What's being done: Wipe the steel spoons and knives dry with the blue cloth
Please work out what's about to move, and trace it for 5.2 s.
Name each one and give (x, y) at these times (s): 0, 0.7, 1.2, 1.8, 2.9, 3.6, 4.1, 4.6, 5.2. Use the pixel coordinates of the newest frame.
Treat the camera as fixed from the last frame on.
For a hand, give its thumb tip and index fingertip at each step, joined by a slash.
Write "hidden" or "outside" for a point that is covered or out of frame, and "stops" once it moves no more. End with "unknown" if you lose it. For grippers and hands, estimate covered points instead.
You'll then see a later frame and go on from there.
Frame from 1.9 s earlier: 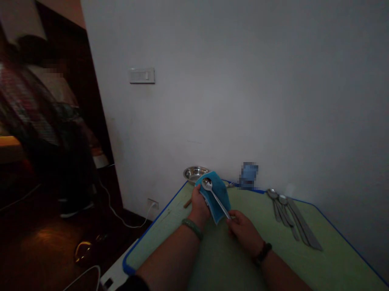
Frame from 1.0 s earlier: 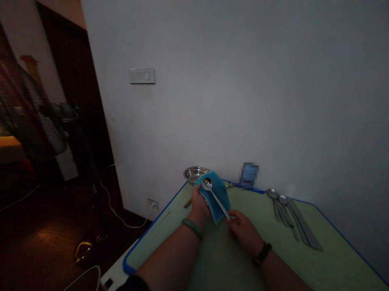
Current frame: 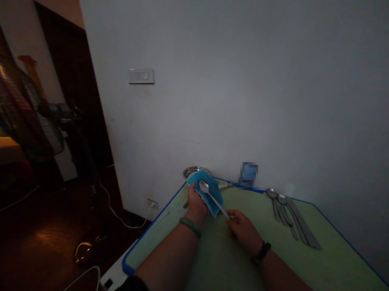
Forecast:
blue cloth: (207, 192) (211, 193) (214, 196) (212, 195) (209, 193) (211, 194) (214, 196) stops
left hand: (197, 182)/(209, 180) (201, 182)/(213, 183) (204, 183)/(216, 184) (200, 183)/(212, 183) (199, 182)/(211, 181) (201, 182)/(213, 182) (206, 182)/(216, 184) stops
right hand: (226, 217)/(224, 215) (226, 217)/(223, 216) (226, 217)/(222, 215) (226, 218)/(221, 215) (226, 219)/(221, 221) (226, 219)/(223, 225) (225, 219)/(221, 220) (225, 218)/(221, 211) (226, 218)/(223, 211)

